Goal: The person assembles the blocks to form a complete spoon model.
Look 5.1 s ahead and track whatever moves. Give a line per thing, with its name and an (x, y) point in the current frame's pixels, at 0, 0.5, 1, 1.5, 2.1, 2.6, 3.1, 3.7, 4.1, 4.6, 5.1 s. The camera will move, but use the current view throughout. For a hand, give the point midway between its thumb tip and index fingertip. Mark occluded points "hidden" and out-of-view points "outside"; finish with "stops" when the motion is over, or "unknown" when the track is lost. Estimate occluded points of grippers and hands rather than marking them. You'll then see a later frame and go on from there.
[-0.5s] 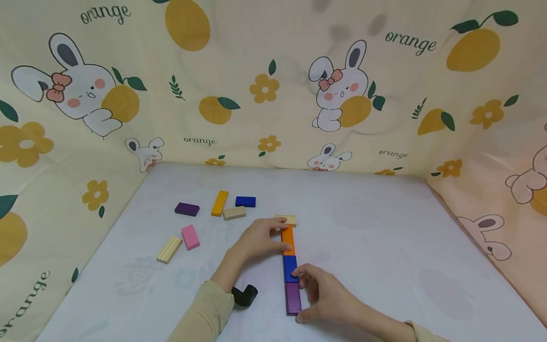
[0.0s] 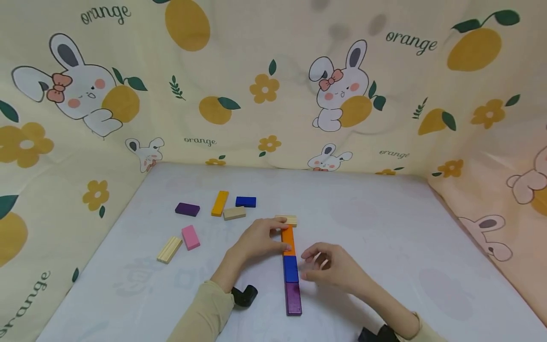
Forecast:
left hand: (296, 236) (296, 236) (295, 235) (296, 236) (296, 236) (245, 226) (197, 233) (205, 221) (220, 208) stops
right hand: (307, 268) (304, 240) (297, 260) (295, 269) stops

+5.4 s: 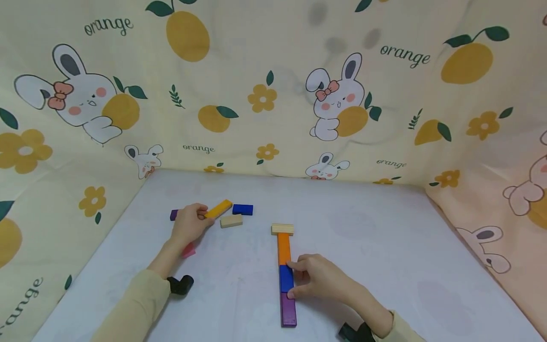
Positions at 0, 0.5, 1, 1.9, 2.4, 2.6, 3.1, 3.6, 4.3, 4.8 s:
long yellow block: (219, 210) (240, 195) (275, 210) (281, 217) stops
left hand: (216, 214) (236, 199) (271, 211) (276, 214) (278, 217) (277, 217) (277, 217) (276, 217) (232, 205) (187, 232)

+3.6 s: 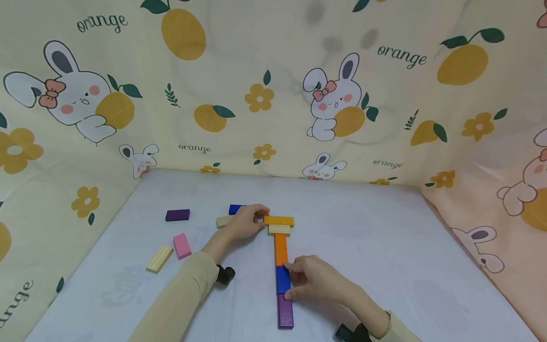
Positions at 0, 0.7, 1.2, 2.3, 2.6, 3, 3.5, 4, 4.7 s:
striped light wooden block: (159, 257) (159, 257) (159, 257) (160, 257) (161, 257) (159, 253) (154, 236) (165, 219) (256, 200)
left hand: (273, 217) (229, 205) (182, 233) (167, 256) (167, 255) (166, 250) (158, 235) (169, 219) (263, 199)

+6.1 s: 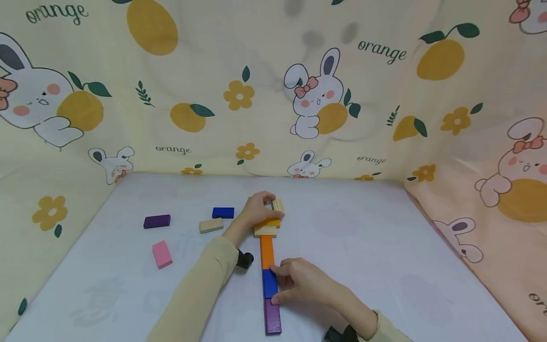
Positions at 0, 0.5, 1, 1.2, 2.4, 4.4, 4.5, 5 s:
left hand: (285, 205) (283, 205) (283, 205) (282, 202) (162, 237) (166, 250) (166, 250) unknown

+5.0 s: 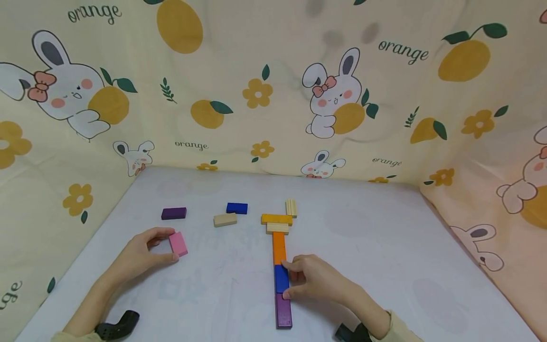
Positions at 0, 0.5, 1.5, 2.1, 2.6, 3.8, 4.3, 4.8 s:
pink block: (177, 243) (177, 242) (239, 204) (258, 199) (260, 204) stops

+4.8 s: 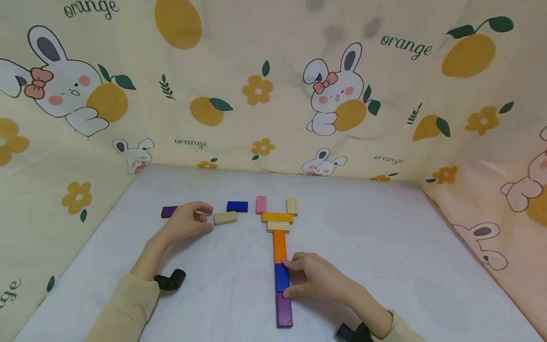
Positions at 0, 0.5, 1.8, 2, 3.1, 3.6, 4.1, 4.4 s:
plain beige wooden block: (226, 218) (226, 218) (226, 218) (226, 218) (225, 213) (246, 202) (273, 205) (278, 208)
left hand: (218, 218) (221, 219) (225, 221) (225, 220) (224, 211) (245, 203) (272, 202) (277, 203)

